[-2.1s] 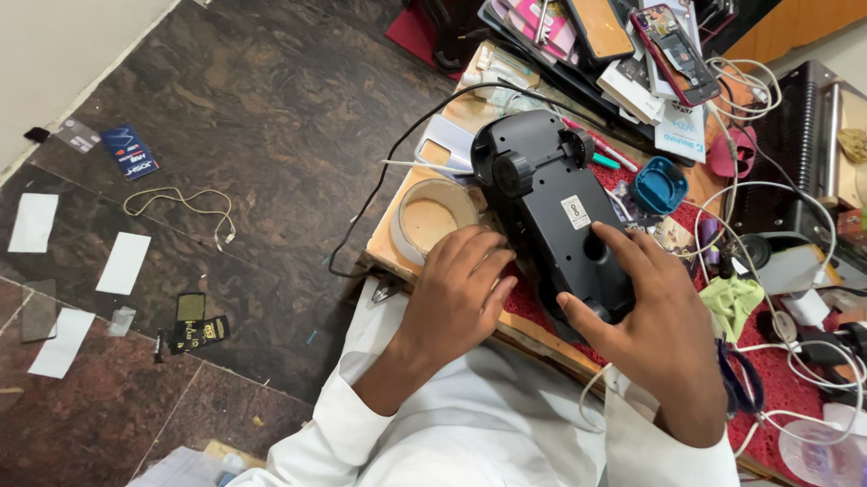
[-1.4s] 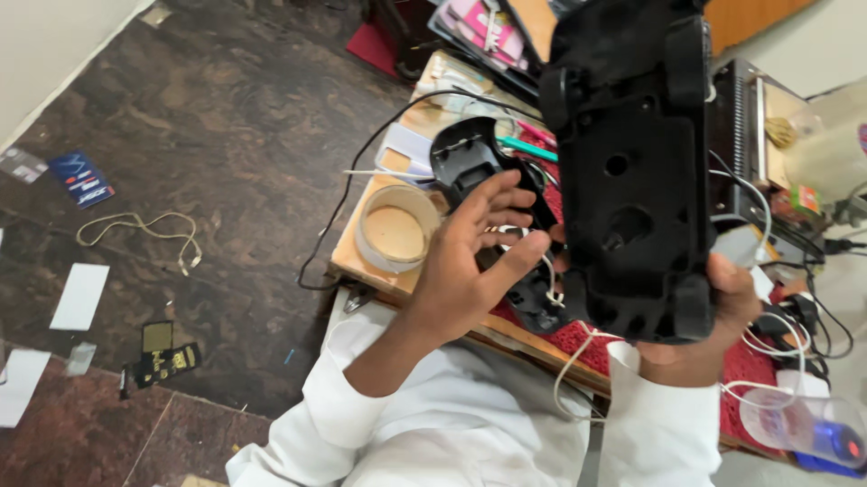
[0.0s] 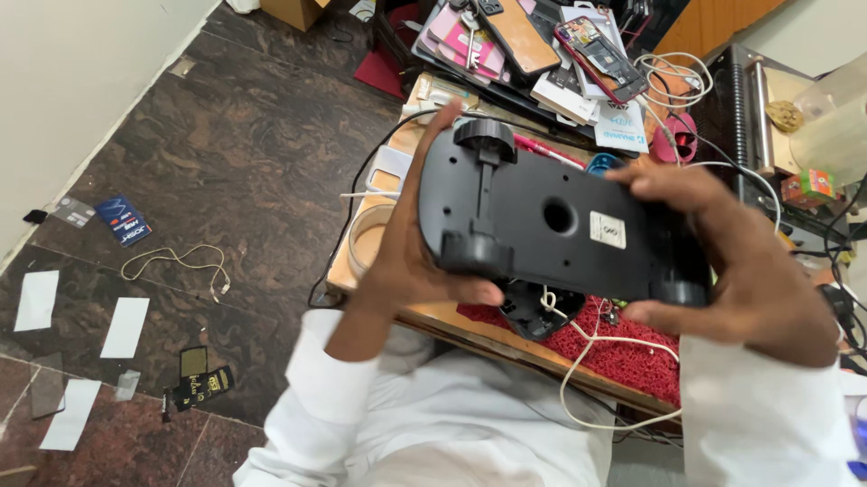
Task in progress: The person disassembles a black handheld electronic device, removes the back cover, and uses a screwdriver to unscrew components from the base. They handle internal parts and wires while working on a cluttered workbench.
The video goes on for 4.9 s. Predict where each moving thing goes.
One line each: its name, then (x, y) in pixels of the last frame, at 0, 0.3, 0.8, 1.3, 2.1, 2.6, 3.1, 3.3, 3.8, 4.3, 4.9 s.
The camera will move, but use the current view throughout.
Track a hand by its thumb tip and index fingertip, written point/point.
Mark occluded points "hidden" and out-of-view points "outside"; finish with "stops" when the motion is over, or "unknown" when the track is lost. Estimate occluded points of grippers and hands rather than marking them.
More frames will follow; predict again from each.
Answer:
black toy car chassis with wheels: (569, 219) (531, 171) (569, 211) (484, 222) (489, 223) (476, 221) (474, 227) (492, 220) (485, 225) (543, 199) (561, 195)
left hand: (512, 299)/(442, 105) (591, 323)/(619, 327) (601, 398)/(617, 360) (513, 350)/(507, 337) (517, 343)/(498, 320) (518, 348)/(500, 323) (518, 346)/(499, 322) (514, 345)/(498, 319) (510, 342)/(494, 318) (555, 360)/(525, 298) (552, 337)/(529, 270)
right hand: (627, 313)/(635, 189) (678, 214)/(599, 170) (602, 242)/(564, 190) (481, 272)/(501, 185) (490, 277)/(511, 192) (478, 272)/(495, 192) (478, 273)/(495, 195) (495, 265)/(511, 192) (486, 271)/(506, 199) (565, 226)/(555, 176) (572, 240)/(572, 177)

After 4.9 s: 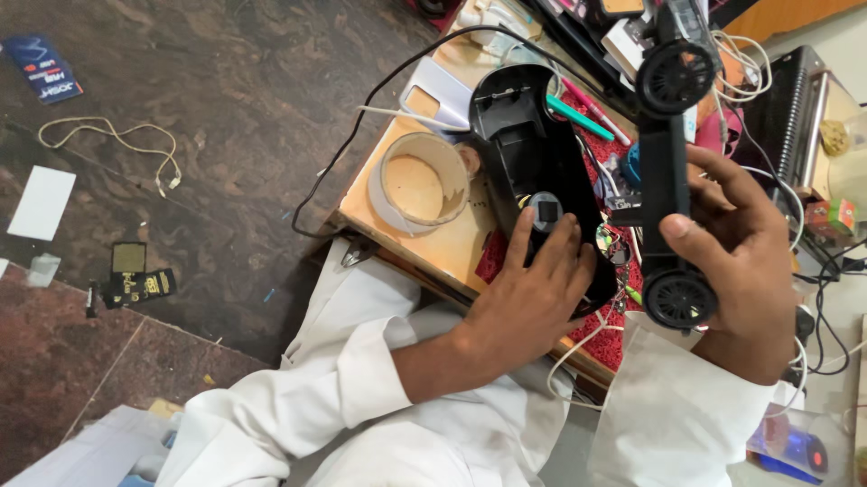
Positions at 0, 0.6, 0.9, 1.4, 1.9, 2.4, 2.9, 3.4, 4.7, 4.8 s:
black toy car chassis with wheels: (667, 169) (694, 184) (703, 196) (734, 234) (732, 242) (731, 249) (734, 259) (735, 258) (637, 178) (614, 164)
small round speaker: (543, 212) (543, 212) (543, 212) hidden hidden hidden hidden (563, 196) (536, 199) (536, 199)
left hand: (583, 321)/(581, 244) (576, 311)/(571, 266) (574, 305)/(572, 273) (566, 227)/(584, 224) (584, 207)/(580, 208) (581, 215)/(596, 186) (582, 220)/(580, 196) (580, 219)/(580, 192) (550, 129)/(559, 104) (529, 124)/(539, 94)
right hand: (666, 227)/(683, 151) (687, 236)/(718, 159) (694, 248)/(731, 179) (702, 270)/(755, 221) (695, 286)/(754, 234) (693, 296)/(753, 240) (697, 305)/(758, 250) (698, 306)/(761, 249) (605, 229)/(669, 163) (580, 213)/(641, 150)

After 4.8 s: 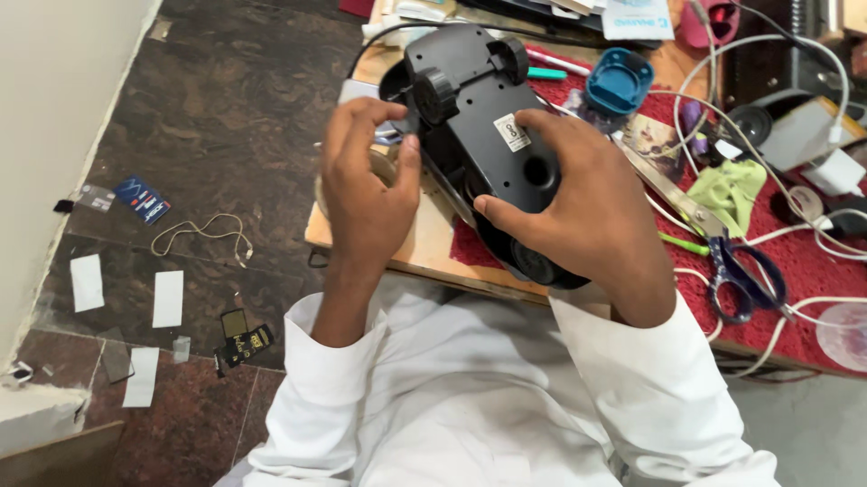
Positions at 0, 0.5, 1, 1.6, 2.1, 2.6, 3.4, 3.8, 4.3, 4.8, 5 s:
black toy car chassis with wheels: (499, 146) (470, 150) (471, 157) (479, 138) (453, 157) (442, 144) (489, 200) (501, 192) (449, 185) (440, 184) (438, 181)
left hand: (410, 143)/(400, 115) (423, 175)/(400, 130) (456, 233)/(428, 183) (470, 270)/(440, 224) (475, 269)/(434, 216) (466, 266)/(431, 216) (476, 243)/(476, 171) (456, 299)/(432, 236) (454, 279)/(421, 228) stops
right hand: (487, 205)/(521, 120) (469, 215)/(492, 121) (474, 222)/(491, 122) (493, 190)/(496, 115) (456, 220)/(472, 126) (450, 209)/(465, 103) (517, 293)/(508, 181) (501, 253)/(500, 139) (447, 240)/(448, 140) (431, 225)/(444, 152) (431, 230)/(442, 156)

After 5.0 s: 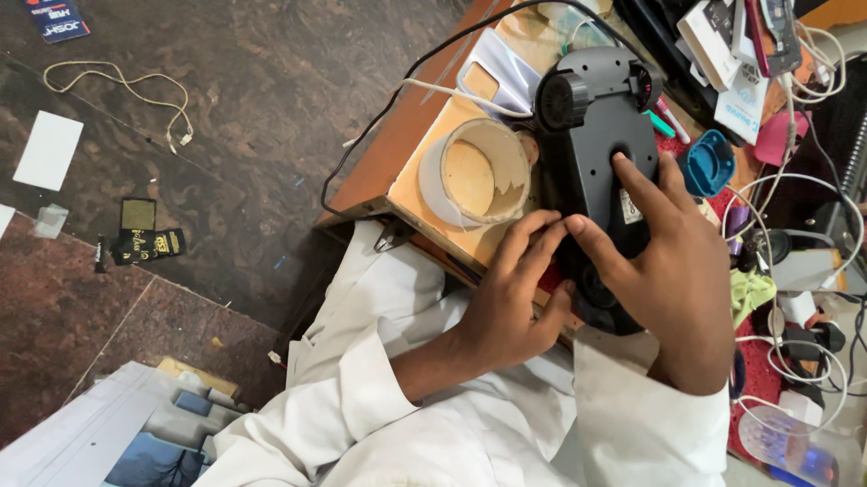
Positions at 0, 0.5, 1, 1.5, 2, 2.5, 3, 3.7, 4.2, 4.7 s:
black toy car chassis with wheels: (610, 183) (616, 183) (621, 179) (815, 248) hidden hidden hidden hidden hidden hidden
black toy car body shell: (558, 192) (558, 192) (570, 183) (725, 223) (761, 263) (729, 259) (729, 271) (708, 271) (710, 272) (823, 228)
left hand: (565, 287)/(566, 219) (557, 277)/(560, 217) (562, 277)/(562, 214) (626, 282)/(626, 220) (771, 239)/(765, 218) (765, 252)/(755, 229) (764, 268)/(752, 227) (764, 268)/(746, 228) (755, 269)/(742, 227) (817, 242)/(814, 196)
right hand: (574, 225)/(625, 160) (573, 222)/(630, 155) (561, 237)/(644, 153) (753, 274)/(760, 194) (850, 323)/(796, 259) (815, 335)/(767, 267) (846, 357)/(760, 275) (811, 335)/(748, 273) (815, 339)/(738, 275) outside

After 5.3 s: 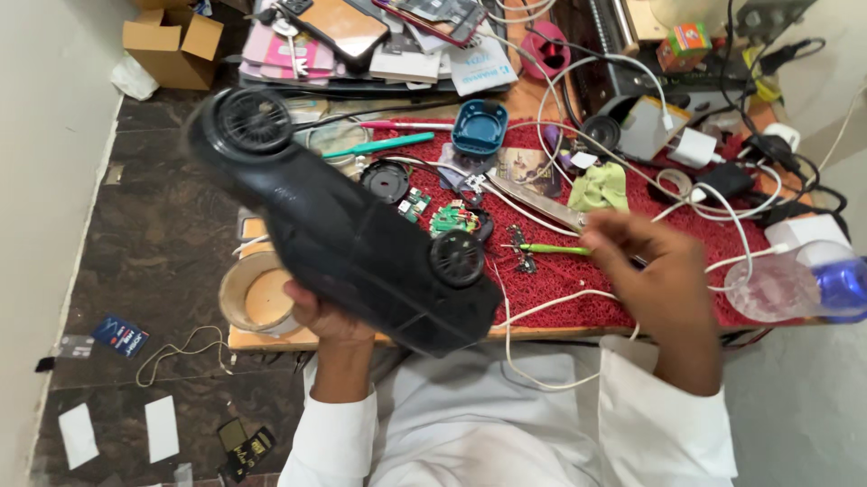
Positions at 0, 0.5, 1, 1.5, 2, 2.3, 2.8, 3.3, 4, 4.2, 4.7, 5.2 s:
black toy car chassis with wheels: (355, 183) (358, 192) (353, 198) (359, 196) (362, 195) (380, 182) (402, 185) hidden hidden hidden hidden hidden
black toy car body shell: (345, 230) (344, 235) (340, 235) (346, 235) (349, 233) (364, 228) (377, 227) (384, 216) (404, 215) (398, 211) (392, 204) (390, 205)
knotted white cable with thin wire ends: (508, 331) (505, 325) (502, 320) (505, 315) (507, 309) (507, 307) (508, 309) (512, 308) (510, 317) stops
left hand: (287, 291)/(322, 217) (298, 287)/(337, 210) (286, 291)/(319, 222) (291, 287)/(323, 228) (292, 284)/(328, 227) (301, 275)/(338, 221) (317, 269)/(354, 220) (352, 234)/(346, 196) (376, 207)/(367, 194) (373, 210)/(361, 192) (368, 215)/(353, 191) (367, 218)/(354, 191)
right hand: (585, 238)/(586, 215) (495, 272)/(490, 270) (498, 271)/(500, 273) (502, 262)/(502, 266) (504, 255)/(503, 260) (508, 248)/(506, 254) (512, 249)/(509, 255) (517, 250)/(514, 256) (514, 245)/(509, 253) stops

